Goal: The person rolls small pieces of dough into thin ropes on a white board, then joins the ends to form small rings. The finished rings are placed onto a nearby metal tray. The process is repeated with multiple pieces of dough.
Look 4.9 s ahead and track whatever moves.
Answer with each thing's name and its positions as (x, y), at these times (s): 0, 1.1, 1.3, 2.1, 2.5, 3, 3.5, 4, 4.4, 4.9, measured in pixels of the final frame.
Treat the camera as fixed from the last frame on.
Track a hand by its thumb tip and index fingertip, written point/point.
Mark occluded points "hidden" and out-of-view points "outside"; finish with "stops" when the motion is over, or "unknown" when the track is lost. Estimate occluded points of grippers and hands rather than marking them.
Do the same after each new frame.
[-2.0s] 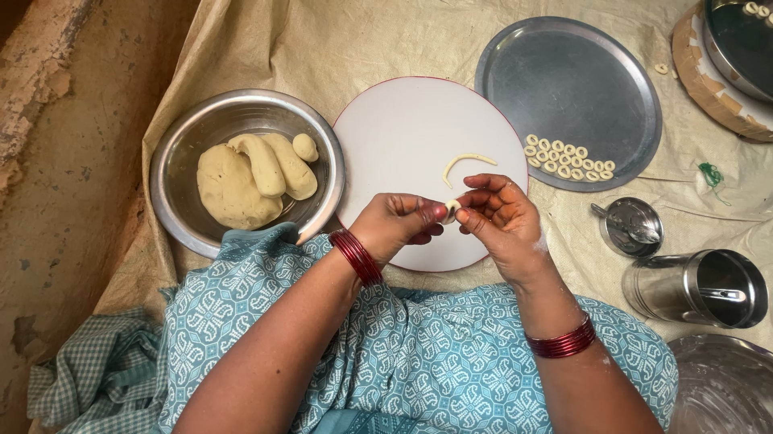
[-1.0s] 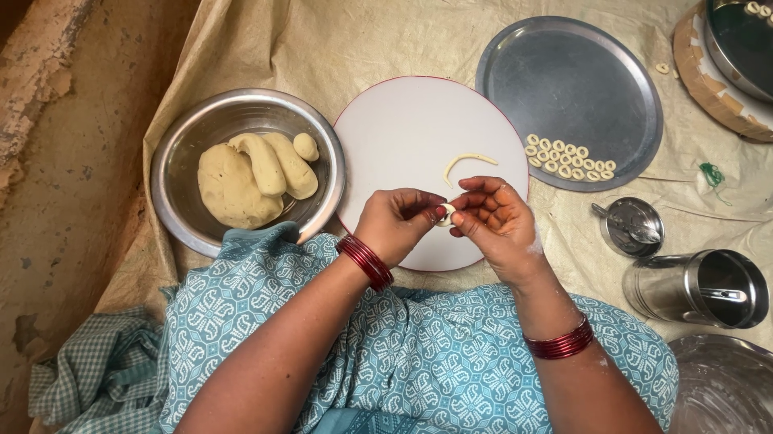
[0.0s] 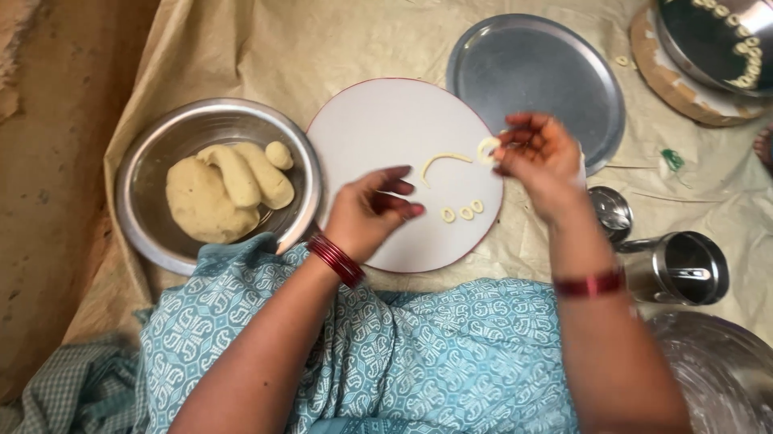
small dough ring: (489, 151) (488, 191) (488, 198) stops
thin dough piece: (441, 157) (441, 157) (438, 156) (401, 176) (400, 187) (420, 159) (415, 194) (417, 189) (415, 189) (412, 181)
thin dough piece: hidden hidden hidden hidden hidden hidden (265, 96) (280, 105) (275, 105) (273, 108)
left hand: (416, 210)/(410, 171) (384, 162)/(378, 145) (385, 166)/(380, 150) (403, 195)/(406, 185) (405, 185)/(403, 194) (339, 117)/(357, 128) (270, 94)/(278, 84) (288, 104)/(290, 89) (285, 105)/(285, 88) (283, 109)/(282, 92)
right hand: (498, 154)/(507, 125) (462, 180)/(467, 178) (416, 183)/(444, 179) (442, 170)/(430, 164) (408, 188)/(404, 177) (421, 162)/(417, 157) (437, 183)/(429, 178) (422, 196)/(422, 188) (436, 178)/(432, 172) (371, 176)/(377, 135)

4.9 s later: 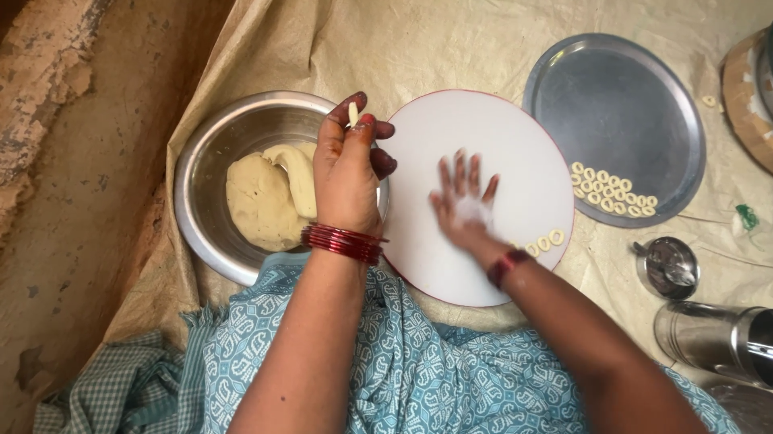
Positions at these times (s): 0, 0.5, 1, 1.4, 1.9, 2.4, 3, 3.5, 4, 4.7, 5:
thin dough piece: (465, 198) (464, 189) (461, 200) (460, 209) (457, 220) (467, 211) (503, 236) (493, 229) (508, 242) (512, 248) (505, 250)
thin dough piece: (353, 115) (356, 119) (348, 117) (266, 126) (281, 126) hidden hidden (445, 236) (448, 230) (470, 249) (475, 254)
left hand: (366, 119)/(363, 97) (370, 122)/(366, 100) (363, 122)/(355, 96) (244, 94)/(243, 72) (279, 83)/(271, 81) (409, 131)/(409, 159) (490, 227)/(490, 216) (481, 218)/(479, 213) (485, 228)/(488, 213) (498, 256)/(507, 241) (498, 262)/(495, 237)
right hand: (426, 188)/(439, 146) (450, 140)/(477, 99) (425, 185)/(446, 138) (418, 191)/(438, 144) (483, 208)/(483, 200) (473, 212)/(472, 212) (518, 238)/(501, 239) (508, 251)/(499, 237) (525, 253)/(528, 236) (530, 243)/(526, 232) (522, 246)/(512, 232)

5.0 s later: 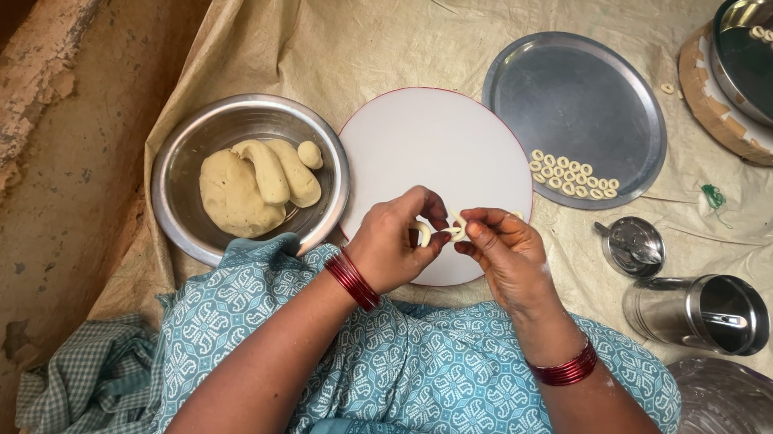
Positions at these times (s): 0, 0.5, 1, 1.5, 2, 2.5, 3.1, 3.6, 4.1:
thin dough piece: (423, 233) (423, 234) (419, 234) (415, 231) (396, 204) (393, 210) (406, 224) (429, 245) (418, 233)
left hand: (445, 239)/(440, 215) (444, 241)/(437, 206) (442, 239)/(446, 224) (441, 238)/(441, 233) (412, 209)/(426, 204) (419, 208)/(419, 211) (428, 218)/(434, 221) (444, 243)/(452, 225) (440, 230)/(444, 210)
right hand: (475, 227)/(467, 216) (459, 245)/(457, 227) (456, 243)/(460, 222) (452, 245)/(453, 228) (472, 231)/(468, 220) (481, 219)/(469, 217) (476, 226)/(465, 218) (472, 230)/(461, 208) (463, 238)/(467, 207)

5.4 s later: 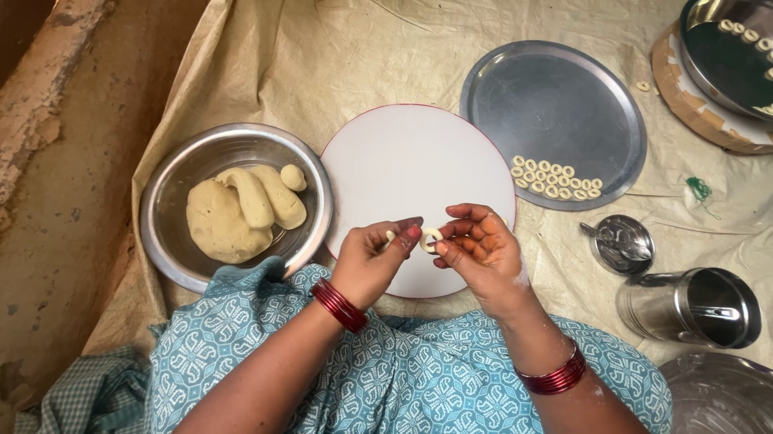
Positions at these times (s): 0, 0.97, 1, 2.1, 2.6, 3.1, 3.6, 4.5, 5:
thin dough piece: (430, 240) (474, 220) stops
thin dough piece: (390, 236) (376, 232) (376, 232) (397, 255) (401, 241) (405, 248) (416, 242) (438, 231) (442, 224)
left hand: (417, 236)/(423, 238) (390, 222)/(400, 208) (392, 221)/(401, 207) (392, 186)/(406, 200) (400, 192)/(410, 201) (420, 209)/(424, 222) (398, 191)/(404, 200) (276, 197)/(249, 187) (269, 181)/(224, 181)
right hand: (440, 248)/(447, 214) (499, 207)/(506, 187) (501, 204)/(509, 184) (412, 246)/(408, 235) (428, 223)/(420, 213) (421, 226)/(427, 200) (423, 222)/(424, 214) (437, 205)/(425, 203) (442, 197)/(430, 195)

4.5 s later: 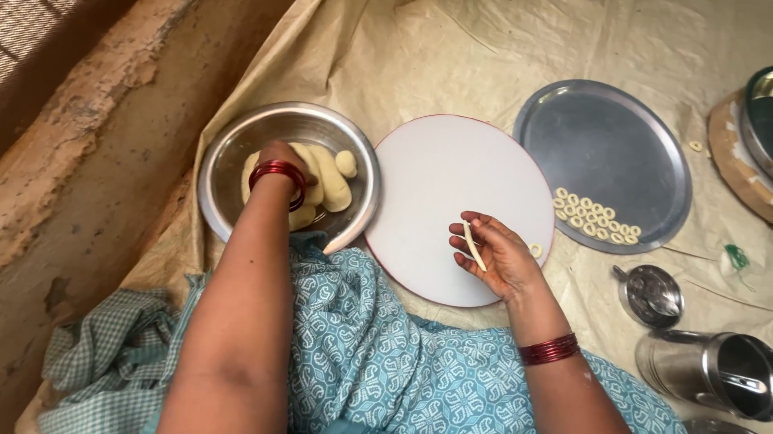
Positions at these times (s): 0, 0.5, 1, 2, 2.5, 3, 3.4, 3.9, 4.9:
thin dough piece: (472, 246) (478, 240) (482, 238) (466, 250) (456, 258) (454, 260) (457, 222) (468, 241) (487, 275)
left hand: (319, 182)/(295, 168) (317, 166)/(274, 158) (336, 175)/(295, 166) (418, 217)/(467, 191) (429, 218)/(501, 215) (424, 216)/(497, 203) (402, 202)/(449, 189) (403, 205)/(452, 197) (429, 221)/(500, 228)
right hand: (477, 221)/(465, 216) (483, 214)/(471, 210) (491, 213)/(478, 207) (455, 272)/(473, 208) (461, 257)/(488, 205) (457, 257)/(488, 204) (432, 301)/(450, 234) (429, 297)/(446, 229) (538, 211)/(541, 188)

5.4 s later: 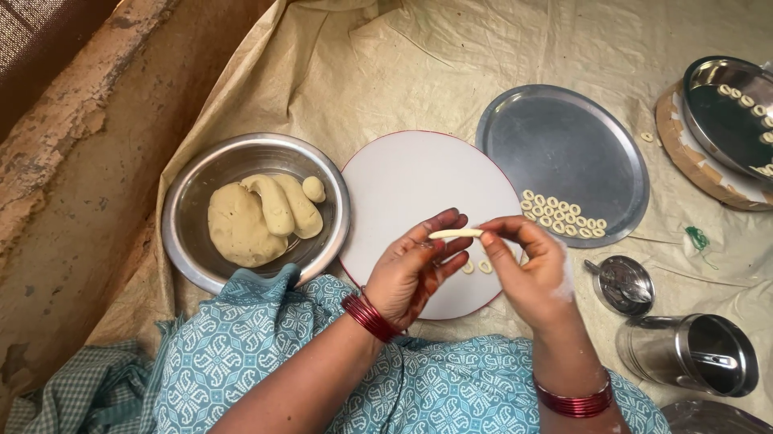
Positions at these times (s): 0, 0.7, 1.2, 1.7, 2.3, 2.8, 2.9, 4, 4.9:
thin dough piece: (457, 233) (445, 225) (451, 229) (462, 240) (465, 240) (458, 240) (455, 241) (453, 249) (468, 243)
left hand: (438, 238)/(454, 215) (419, 219)/(421, 204) (419, 216)/(428, 202) (435, 229)/(444, 215) (444, 240)/(448, 224) (442, 254)/(449, 245) (440, 255)/(447, 246) (433, 238)/(441, 226) (421, 227)/(427, 233)
right hand: (480, 239)/(478, 230) (473, 243)/(468, 226) (479, 241)/(477, 227) (487, 232)/(489, 218) (489, 229)/(485, 221) (473, 235)/(470, 229) (472, 236)/(467, 230) (465, 248)/(467, 210) (483, 230)/(472, 224)

